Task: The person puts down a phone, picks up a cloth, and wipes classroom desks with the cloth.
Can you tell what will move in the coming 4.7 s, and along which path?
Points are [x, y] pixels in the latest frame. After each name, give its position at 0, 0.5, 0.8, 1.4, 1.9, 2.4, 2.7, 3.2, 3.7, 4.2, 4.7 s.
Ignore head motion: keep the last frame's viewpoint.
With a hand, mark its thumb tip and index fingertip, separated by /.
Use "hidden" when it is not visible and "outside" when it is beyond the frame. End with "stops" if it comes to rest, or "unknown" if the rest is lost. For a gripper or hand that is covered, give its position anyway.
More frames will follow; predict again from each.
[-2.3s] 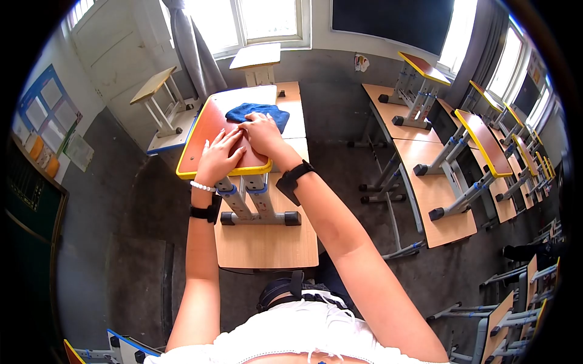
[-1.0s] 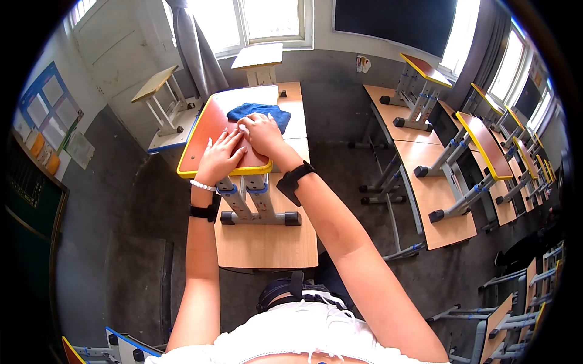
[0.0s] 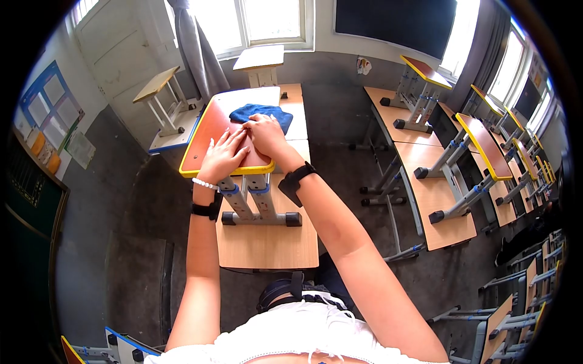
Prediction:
right hand: [250, 131]/[245, 127] [248, 130]/[242, 120] [248, 131]/[241, 120] [250, 131]/[243, 123] [252, 131]/[243, 124] [251, 133]/[244, 126] [250, 133]/[245, 126] [251, 133]/[245, 125] [252, 131]/[244, 125] [252, 131]/[246, 124] [252, 129]/[249, 113]

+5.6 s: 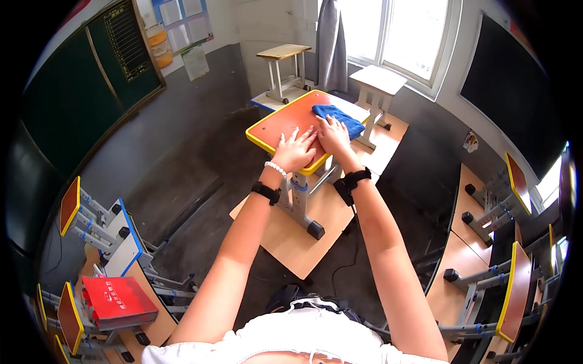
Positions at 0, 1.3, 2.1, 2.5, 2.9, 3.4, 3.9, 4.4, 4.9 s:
left hand: [312, 150]/[313, 132] [299, 141]/[310, 132] [299, 140]/[311, 131] unknown

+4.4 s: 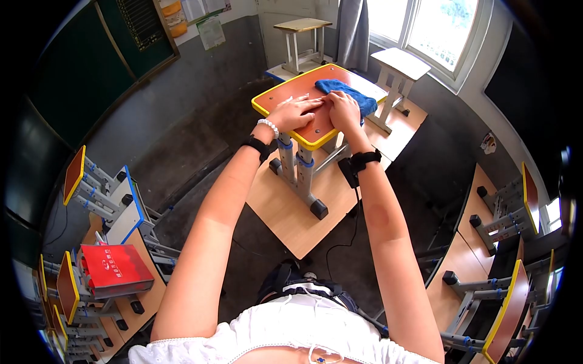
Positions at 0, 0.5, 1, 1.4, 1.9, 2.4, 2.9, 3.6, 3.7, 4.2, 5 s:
blue cleaning cloth: [349, 94] [349, 94] [349, 94] [349, 94] [349, 94] [349, 98] [324, 126] [322, 125] [322, 124] [365, 92] [344, 105]
left hand: [313, 116]/[321, 103] [314, 117]/[320, 103] [313, 115]/[319, 104] [316, 114]/[319, 105] [319, 118]/[321, 104] [317, 118]/[320, 105] [313, 113]/[319, 92] [308, 112]/[310, 98] [308, 111]/[308, 98] [308, 113]/[310, 100] [306, 112]/[314, 103]
right hand: [325, 102]/[325, 99] [324, 103]/[324, 94] [325, 102]/[323, 97] [325, 103]/[323, 99] [326, 105]/[324, 97] [333, 107]/[346, 94] [304, 148]/[310, 127] [303, 151]/[310, 126] [304, 149]/[311, 126] [362, 99]/[367, 93] [347, 118]/[350, 112]

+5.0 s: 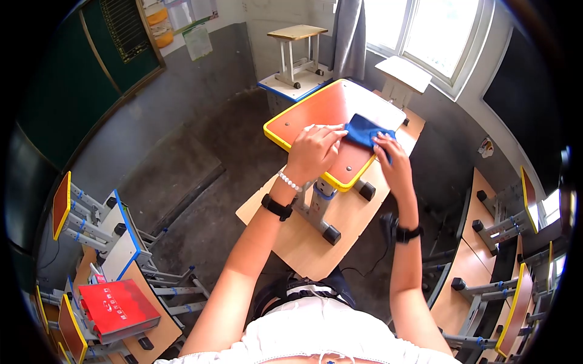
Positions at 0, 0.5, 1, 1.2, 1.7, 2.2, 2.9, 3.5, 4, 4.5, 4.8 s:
blue cleaning cloth: [369, 133] [374, 120] [380, 111] [372, 113] [348, 152] [352, 156] [341, 161] [361, 143] [349, 154] [350, 167] [368, 208]
left hand: [334, 145]/[342, 134] [343, 199]/[343, 174] [334, 195]/[344, 173] [332, 195]/[343, 175] [330, 195]/[344, 174] [330, 196]/[344, 174] [331, 201]/[339, 171] [322, 206]/[326, 170] [326, 210]/[328, 170] [319, 209]/[325, 177] [282, 223]/[285, 212]
right hand: [375, 149]/[376, 140] [375, 128]/[381, 128] [380, 115]/[387, 106] [374, 122]/[378, 115] [355, 163]/[351, 145] [384, 167]/[369, 162] [347, 182]/[348, 163] [373, 154]/[372, 145] [362, 164]/[362, 158] [370, 176]/[365, 170] [382, 209]/[374, 212]

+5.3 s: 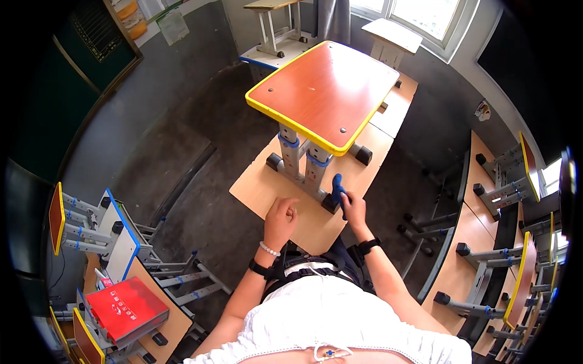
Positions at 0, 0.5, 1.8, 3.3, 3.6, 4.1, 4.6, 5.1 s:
blue cleaning cloth: [339, 192] [328, 197] [335, 197] [425, 142] [445, 83] [405, 30] [409, 28] [411, 29]
left hand: [293, 213]/[296, 202] [286, 219]/[290, 209] [333, 237]/[337, 229] [426, 151]/[426, 148] [420, 118]/[417, 112] [420, 69]/[418, 66] [420, 52]/[412, 40] [423, 56]/[414, 44]
right hand: [342, 195]/[344, 193] [331, 204]/[333, 197] [334, 206]/[339, 198] [431, 148]/[426, 145] [452, 87]/[448, 81] [409, 43]/[403, 34] [413, 35]/[409, 30] [409, 34]/[407, 35]

